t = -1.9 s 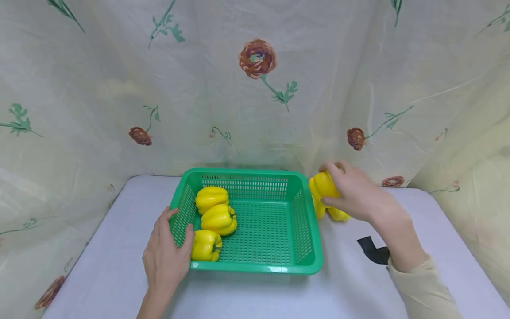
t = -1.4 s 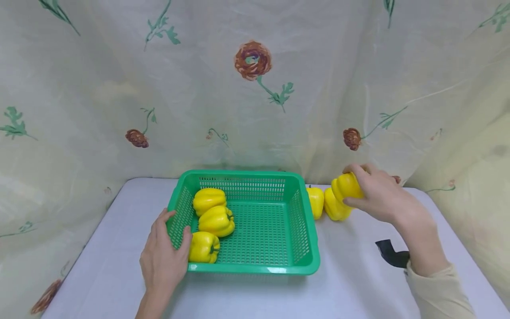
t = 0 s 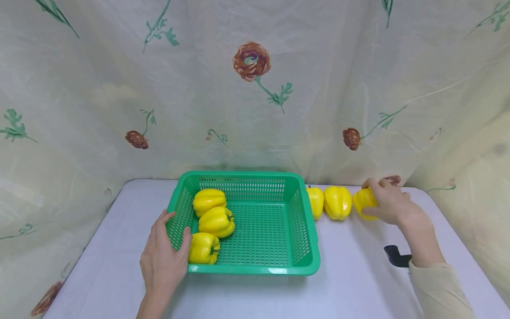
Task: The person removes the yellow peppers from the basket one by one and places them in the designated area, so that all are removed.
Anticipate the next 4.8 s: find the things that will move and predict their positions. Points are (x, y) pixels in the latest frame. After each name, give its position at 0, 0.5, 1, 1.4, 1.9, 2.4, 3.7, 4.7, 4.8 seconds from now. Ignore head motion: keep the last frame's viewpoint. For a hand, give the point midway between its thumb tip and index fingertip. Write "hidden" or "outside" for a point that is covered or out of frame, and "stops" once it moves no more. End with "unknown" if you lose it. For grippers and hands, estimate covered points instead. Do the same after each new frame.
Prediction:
right hand: (362, 197) (361, 197) (357, 196) (355, 198) (354, 199) (352, 191) (299, 192) (250, 205) (246, 208)

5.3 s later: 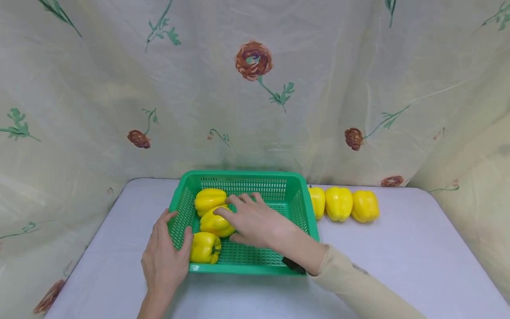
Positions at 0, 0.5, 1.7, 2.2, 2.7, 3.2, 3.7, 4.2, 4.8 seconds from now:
yellow bell pepper: (218, 222) (217, 222) (228, 225) (238, 227) (245, 229) (245, 226) (253, 228) (256, 227) (262, 213)
right hand: (231, 221) (231, 218) (236, 221) (236, 222) (239, 220) (239, 216) (251, 221) (254, 224) (260, 215)

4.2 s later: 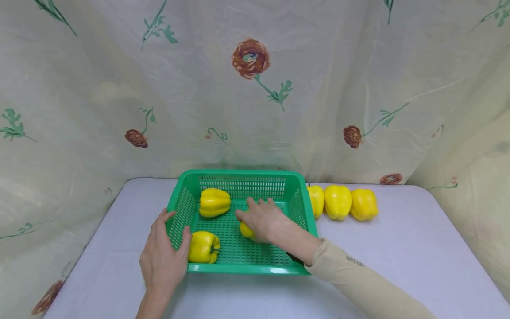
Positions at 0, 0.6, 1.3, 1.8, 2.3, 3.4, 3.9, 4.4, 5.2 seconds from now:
yellow bell pepper: (255, 226) (261, 212) (291, 195) (315, 192) (339, 198) (368, 226) (371, 235) (374, 237) (375, 238)
right hand: (253, 223) (258, 214) (284, 195) (306, 191) (328, 195) (358, 213) (362, 222) stops

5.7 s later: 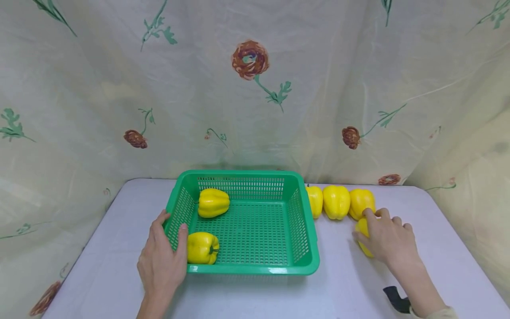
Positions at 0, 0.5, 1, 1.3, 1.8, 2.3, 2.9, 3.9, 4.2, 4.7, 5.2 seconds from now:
right hand: (360, 220) (358, 219) (349, 217) (339, 213) (312, 214) (287, 217) (261, 224) (238, 221) (233, 217) (221, 226) (215, 243)

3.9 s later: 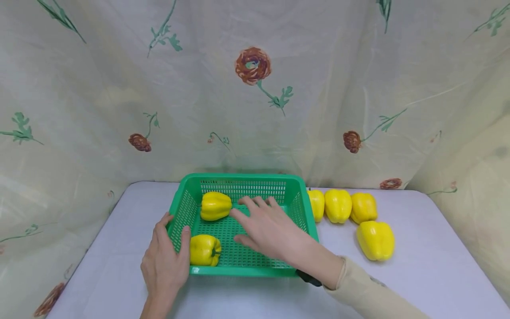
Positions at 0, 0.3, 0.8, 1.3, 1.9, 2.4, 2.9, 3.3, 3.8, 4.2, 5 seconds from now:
yellow bell pepper: (205, 250) (205, 250) (205, 250) (205, 250) (205, 249) (212, 248) (217, 249) (219, 246) (220, 245) (220, 246) (227, 243)
right hand: (241, 224) (235, 220) (223, 229) (218, 246) (220, 241) (218, 241) (226, 244) (227, 238) (226, 237) (228, 241) (231, 241)

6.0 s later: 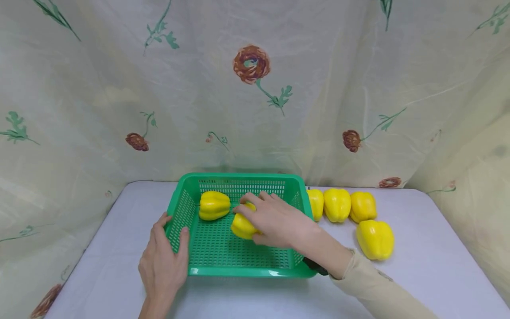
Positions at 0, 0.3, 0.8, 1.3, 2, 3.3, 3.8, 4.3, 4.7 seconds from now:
yellow bell pepper: (247, 222) (264, 212) (291, 206) (309, 208) (334, 214) (341, 239) stops
right hand: (250, 220) (263, 211) (290, 204) (306, 204) (327, 211) (334, 229) stops

